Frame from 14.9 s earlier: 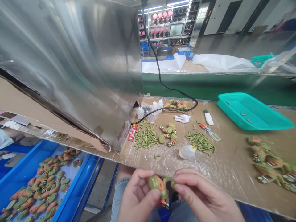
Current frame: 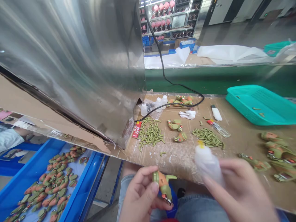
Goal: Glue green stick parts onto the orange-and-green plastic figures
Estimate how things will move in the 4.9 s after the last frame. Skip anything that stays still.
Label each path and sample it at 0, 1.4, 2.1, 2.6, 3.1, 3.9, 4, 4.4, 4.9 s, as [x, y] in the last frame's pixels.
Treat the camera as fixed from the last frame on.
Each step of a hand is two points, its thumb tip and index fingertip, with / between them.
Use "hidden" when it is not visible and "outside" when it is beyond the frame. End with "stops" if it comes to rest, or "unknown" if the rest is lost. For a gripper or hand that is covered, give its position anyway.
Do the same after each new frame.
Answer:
orange-and-green plastic figure: [163, 186] [162, 196] [169, 196] [175, 197] [239, 158] [239, 151] stops
translucent white glue bottle: [208, 165] [194, 144] [194, 144] [194, 144] [194, 144] [185, 152] stops
glue tube with red-and-yellow tip: [219, 128] [219, 128] [219, 128] [219, 128] [219, 128] [201, 152] stops
left hand: [160, 182]/[158, 169] [160, 197]/[157, 179] unknown
right hand: [195, 162]/[204, 156] [172, 190]/[167, 195] unknown

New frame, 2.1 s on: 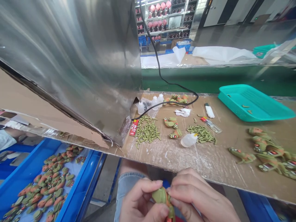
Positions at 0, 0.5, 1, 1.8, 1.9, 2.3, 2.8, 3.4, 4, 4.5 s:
orange-and-green plastic figure: [165, 188] [170, 189] [229, 152] [229, 145] stops
translucent white glue bottle: [189, 140] [189, 140] [189, 140] [180, 148] stops
glue tube with red-and-yellow tip: [211, 125] [211, 125] [211, 125] [194, 146] [193, 145] stops

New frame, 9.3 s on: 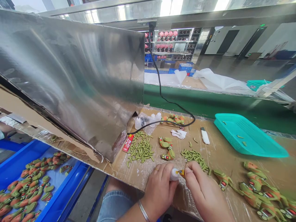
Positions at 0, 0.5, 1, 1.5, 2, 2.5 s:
orange-and-green plastic figure: [223, 179] [223, 179] [223, 179] [228, 170] [272, 167] [290, 173]
glue tube with red-and-yellow tip: [184, 173] [183, 174] [184, 173] [239, 175] [271, 172] [234, 161]
left hand: [176, 179]/[176, 168] [176, 179]/[177, 167] [176, 179]/[176, 167] [173, 178]/[173, 165] [173, 177]/[171, 165] [172, 177]/[171, 162]
right hand: [185, 168]/[187, 177] [185, 169]/[187, 178] [185, 168]/[186, 177] [228, 168]/[226, 165] [255, 161]/[259, 161] [232, 156]/[235, 153]

